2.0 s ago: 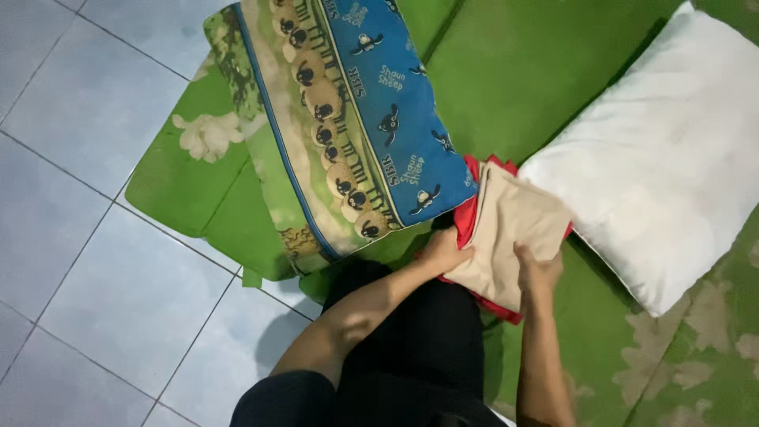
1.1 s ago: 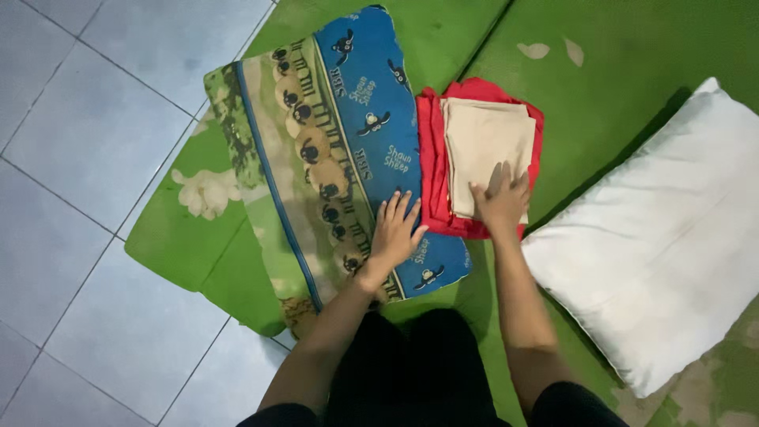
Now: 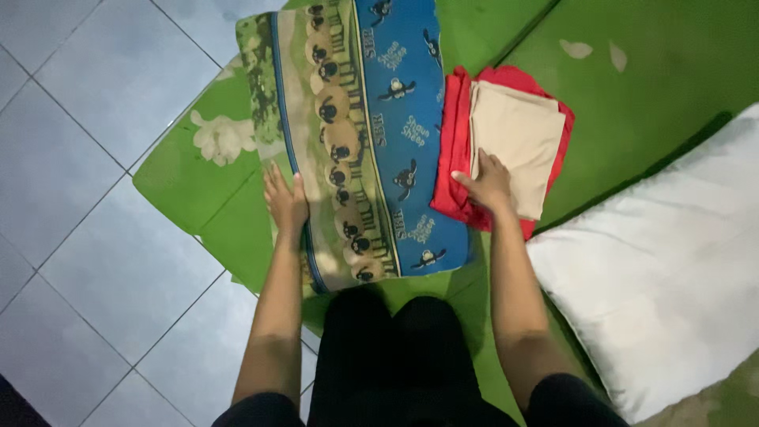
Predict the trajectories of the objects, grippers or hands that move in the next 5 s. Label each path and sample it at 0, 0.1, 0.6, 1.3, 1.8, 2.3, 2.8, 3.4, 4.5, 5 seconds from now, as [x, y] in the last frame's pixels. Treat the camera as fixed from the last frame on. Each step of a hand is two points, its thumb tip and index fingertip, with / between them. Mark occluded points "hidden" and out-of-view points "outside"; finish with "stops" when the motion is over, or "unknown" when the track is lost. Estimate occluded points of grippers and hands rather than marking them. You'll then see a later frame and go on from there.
folded beige cloth: [517, 145] [517, 145] [523, 136] [493, 133] [495, 122] [445, 111] [358, 138] [340, 149] outside outside
blue and green sheep-print pillow: [350, 142] [347, 138] [353, 137] [370, 159] [370, 159] [370, 159] [370, 159] [324, 123] outside outside
left hand: [299, 173]/[271, 161] [300, 170]/[272, 158] [306, 169]/[279, 155] [447, 167]/[443, 158] [440, 157]/[430, 149] [386, 125]/[387, 102] [305, 159]/[268, 154] [279, 151]/[272, 155] [673, 165]/[666, 142] [673, 221]/[666, 172]
right hand: [456, 172]/[484, 149] [469, 173]/[484, 162] [491, 188]/[495, 158] [515, 162]/[539, 150] [511, 134]/[514, 123] [486, 144]/[486, 114] [397, 157]/[431, 139] [373, 146]/[403, 131] outside outside

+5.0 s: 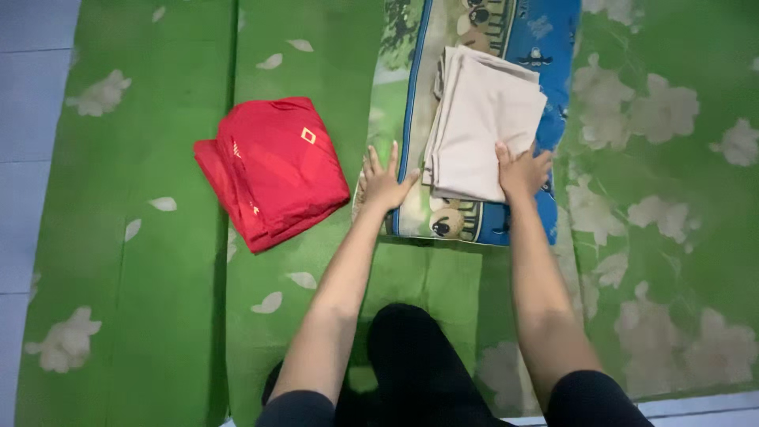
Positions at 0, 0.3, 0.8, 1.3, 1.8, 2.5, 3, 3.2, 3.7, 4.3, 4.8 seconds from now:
folded beige cloth: [485, 125] [487, 111] [487, 111] [487, 111] [487, 111] [487, 111] [487, 111] [487, 111] [487, 111] [510, 133] [469, 200]
red patterned cloth: [275, 170] [275, 170] [296, 170] [295, 239] [293, 237] [255, 234] [284, 275] [287, 275] [273, 230] stops
blue and green sheep-print pillow: [472, 101] [485, 104] [485, 104] [485, 104] [485, 104] [485, 104] [485, 104] [485, 104] [485, 104] [496, 119] [452, 158]
left hand: [418, 170]/[393, 138] [330, 182]/[305, 165] [297, 230]/[280, 217] [305, 294]/[299, 300] [257, 253]/[257, 259] [152, 211]/[152, 207] [185, 285]/[181, 285] [245, 269]/[217, 259] [388, 120]/[358, 106] [405, 129]/[388, 138] [365, 158]/[359, 164]
right hand: [497, 143]/[541, 134] [498, 142]/[548, 126] [312, 242]/[303, 218] [349, 261]/[344, 254] [363, 219]/[361, 208] [337, 163]/[326, 149] [408, 254]/[415, 235] [463, 219]/[463, 219] [615, 168]/[619, 170] [563, 158]/[549, 166] [552, 200]/[542, 212]

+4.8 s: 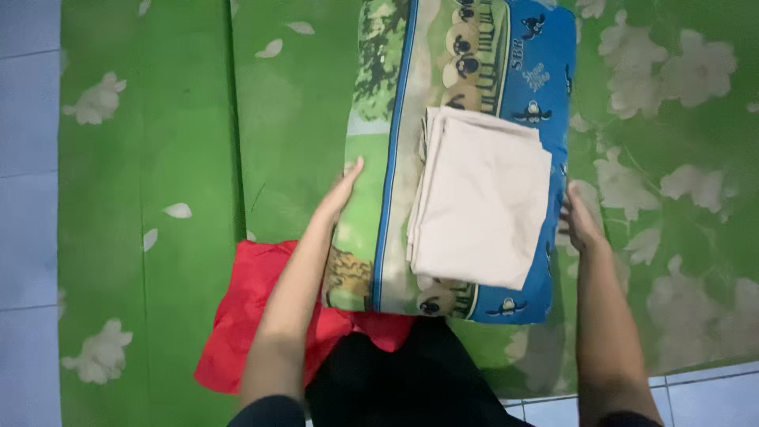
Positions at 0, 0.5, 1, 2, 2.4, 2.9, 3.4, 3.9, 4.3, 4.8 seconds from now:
folded beige cloth: [480, 197] [447, 150] [298, 143] [170, 186] [167, 190] [114, 178] stops
red patterned cloth: [279, 318] [279, 318] [279, 318] [279, 318] [279, 318] [326, 283] [426, 164] [437, 131] [422, 141] [433, 160]
blue and green sheep-print pillow: [457, 148] [426, 119] [292, 125] [199, 155] [186, 157] [136, 151] stops
white pillow: hidden hidden hidden [299, 110] [292, 105] [267, 144] stops
left hand: [364, 162]/[359, 165] [337, 120]/[329, 118] [171, 110]/[164, 106] [82, 148]/[47, 144] [53, 137]/[22, 139] [334, 260]/[324, 214] [335, 193]/[325, 176] [370, 177]/[356, 175] [330, 201]/[330, 197] [282, 230]/[284, 223]
right hand: [571, 181]/[560, 191] [508, 129]/[515, 123] [380, 108]/[396, 99] [263, 177]/[291, 159] [258, 175]/[287, 155] [337, 272]/[332, 227] [470, 148]/[464, 135] [466, 151]/[472, 138] [477, 187]/[474, 181] [533, 214]/[542, 203]

